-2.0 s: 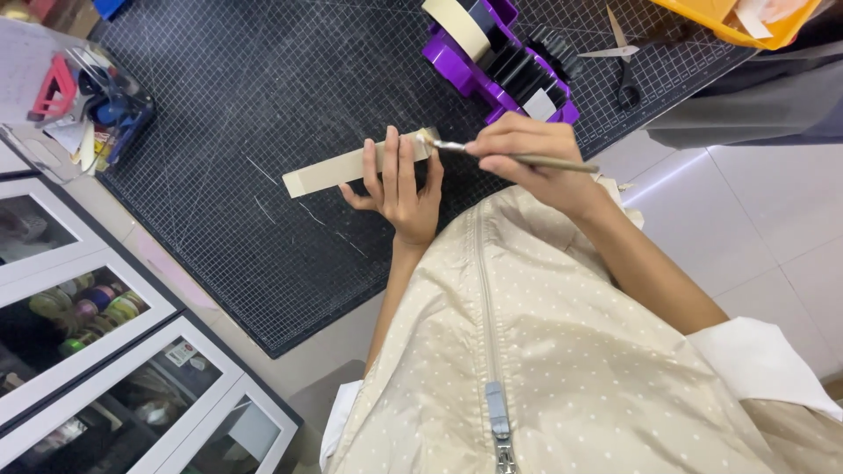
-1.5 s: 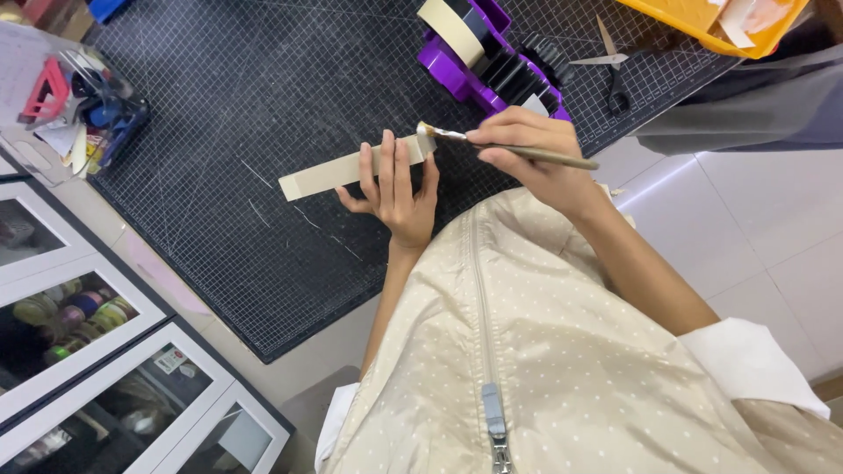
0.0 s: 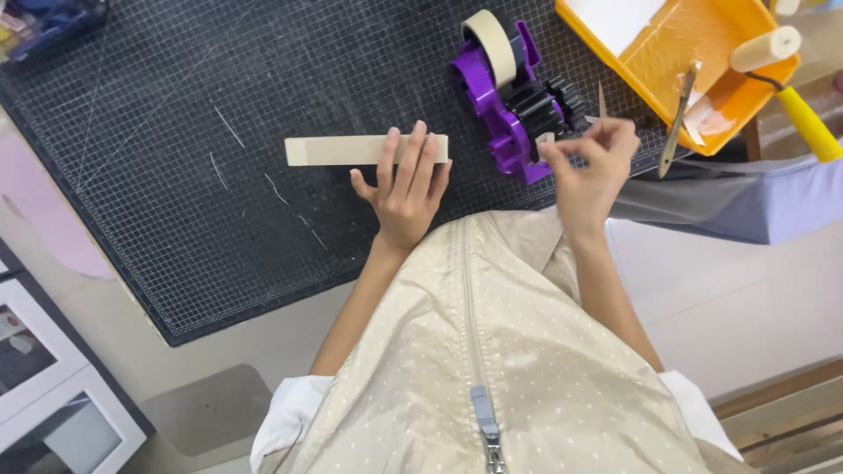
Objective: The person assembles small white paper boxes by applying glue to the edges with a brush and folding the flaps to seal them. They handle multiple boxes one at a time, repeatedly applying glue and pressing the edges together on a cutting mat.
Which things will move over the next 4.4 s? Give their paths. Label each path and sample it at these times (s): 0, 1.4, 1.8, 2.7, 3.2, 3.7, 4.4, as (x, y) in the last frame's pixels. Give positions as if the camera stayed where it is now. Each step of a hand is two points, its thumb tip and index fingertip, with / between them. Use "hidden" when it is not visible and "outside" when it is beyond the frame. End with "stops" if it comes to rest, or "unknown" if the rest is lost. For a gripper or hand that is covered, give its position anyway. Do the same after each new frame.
small piece of tape: (544, 141) (440, 156) (439, 156) (446, 154) (443, 150) (458, 146) (452, 142)
left hand: (450, 158)/(438, 138) (434, 156)/(435, 159) (434, 156)/(434, 160) (432, 155)/(434, 166) (437, 161)/(414, 162) (451, 159)/(444, 154) (440, 146)/(447, 152)
right hand: (538, 140)/(553, 154) (447, 149)/(449, 109) (447, 149)/(448, 111) (456, 126)/(448, 111) (428, 148)/(433, 140) (449, 135)/(450, 153) (460, 134)/(446, 159)

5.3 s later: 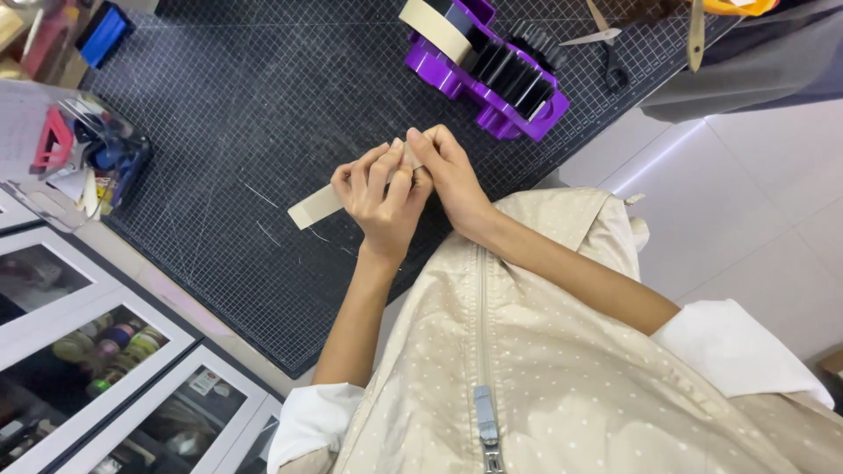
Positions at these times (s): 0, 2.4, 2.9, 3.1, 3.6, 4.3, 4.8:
white paper box: (345, 192) hidden hidden hidden (390, 215) stops
glue brush: (697, 29) (697, 29) (697, 29) (697, 29) (727, 1) outside (600, 169)

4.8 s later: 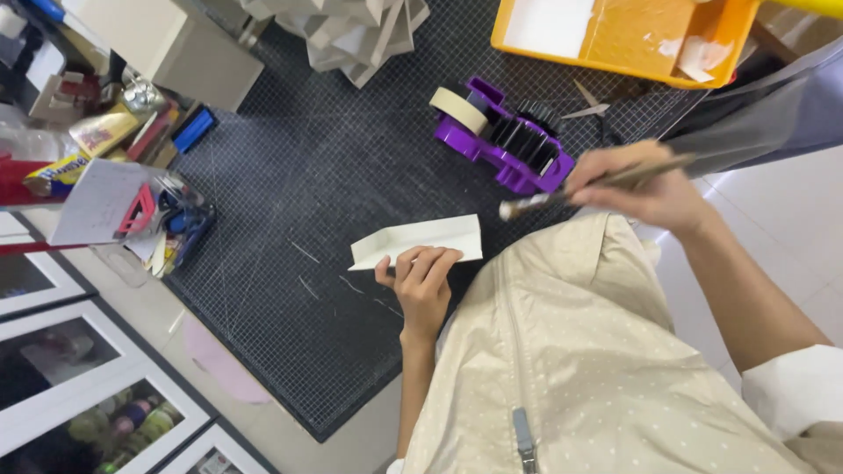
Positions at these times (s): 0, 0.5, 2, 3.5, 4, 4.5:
glue brush: (595, 186) (552, 204) (520, 183) (297, 251) (669, 52) (715, 55)
left hand: (436, 250)/(459, 255) (435, 255)/(461, 257) (435, 258)/(462, 260) (441, 263)/(463, 255) (429, 257)/(457, 256) (454, 244)/(457, 230)
right hand: (584, 186)/(577, 182) (531, 221)/(524, 220) (511, 185)/(505, 189) (381, 219)/(371, 223) (732, 59)/(683, 46) (545, 92)/(512, 97)

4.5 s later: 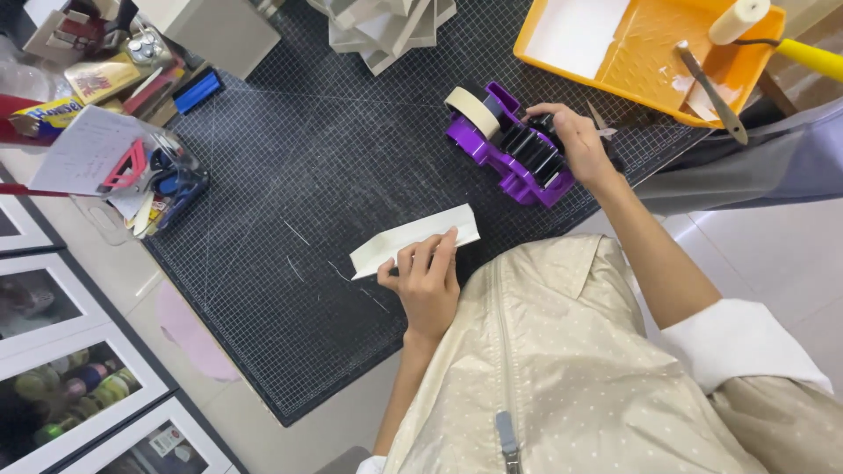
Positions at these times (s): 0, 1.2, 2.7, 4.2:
left hand: (450, 245)/(455, 231) (466, 234)/(468, 237) (469, 226)/(472, 210) (468, 230)/(467, 217)
right hand: (559, 110)/(525, 109) (483, 152)/(492, 148) (452, 180)/(447, 178) unknown

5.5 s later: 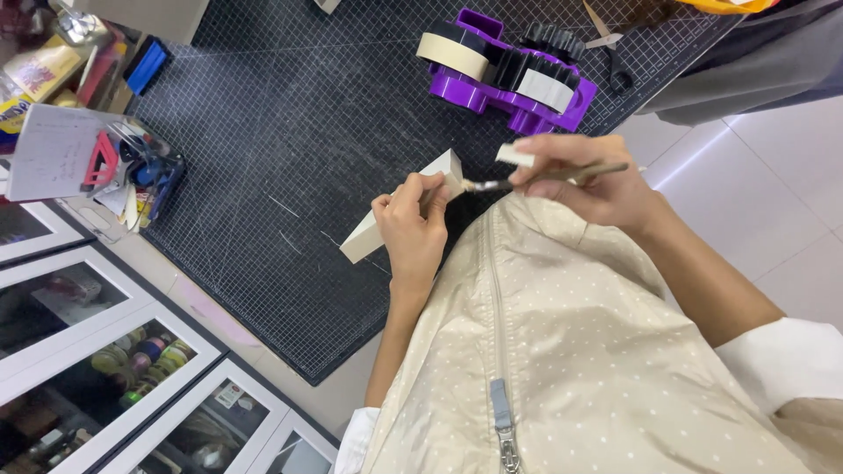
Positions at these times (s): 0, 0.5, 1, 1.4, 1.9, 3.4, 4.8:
glue brush: (543, 176) (545, 179) (619, 94) (677, 28) stops
small piece of tape: (515, 155) (509, 165) (490, 167) (476, 168) (460, 188) (450, 194) (459, 190)
left hand: (449, 189)/(443, 185) (449, 190)/(445, 187) (445, 186)/(442, 181) (449, 189)/(439, 177) (439, 193)/(444, 178) (431, 200)/(446, 182) (443, 189)/(426, 184)

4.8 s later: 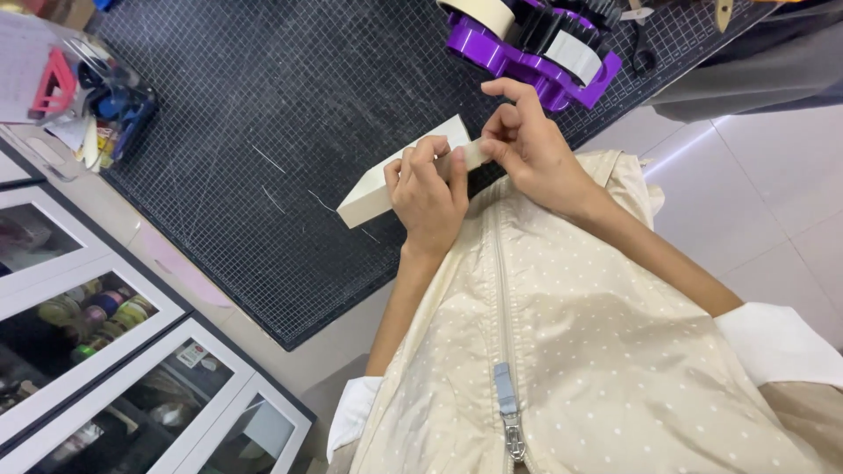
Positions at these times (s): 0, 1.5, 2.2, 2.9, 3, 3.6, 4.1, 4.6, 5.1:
white paper box: (403, 172) (404, 166) (406, 174) (383, 144) (385, 144) (378, 149) stops
glue brush: (724, 13) (724, 13) (724, 13) outside outside outside outside outside outside
left hand: (458, 152)/(440, 145) (459, 146)/(450, 126) (427, 157)/(446, 158) (392, 153)/(358, 146) (394, 150)/(367, 144) (435, 136)/(438, 115) (431, 134)/(441, 118) (443, 124)/(439, 115) (442, 122)/(439, 116)
right hand: (484, 143)/(483, 89) (467, 128)/(450, 133) (500, 117)/(480, 95) outside outside outside outside outside outside

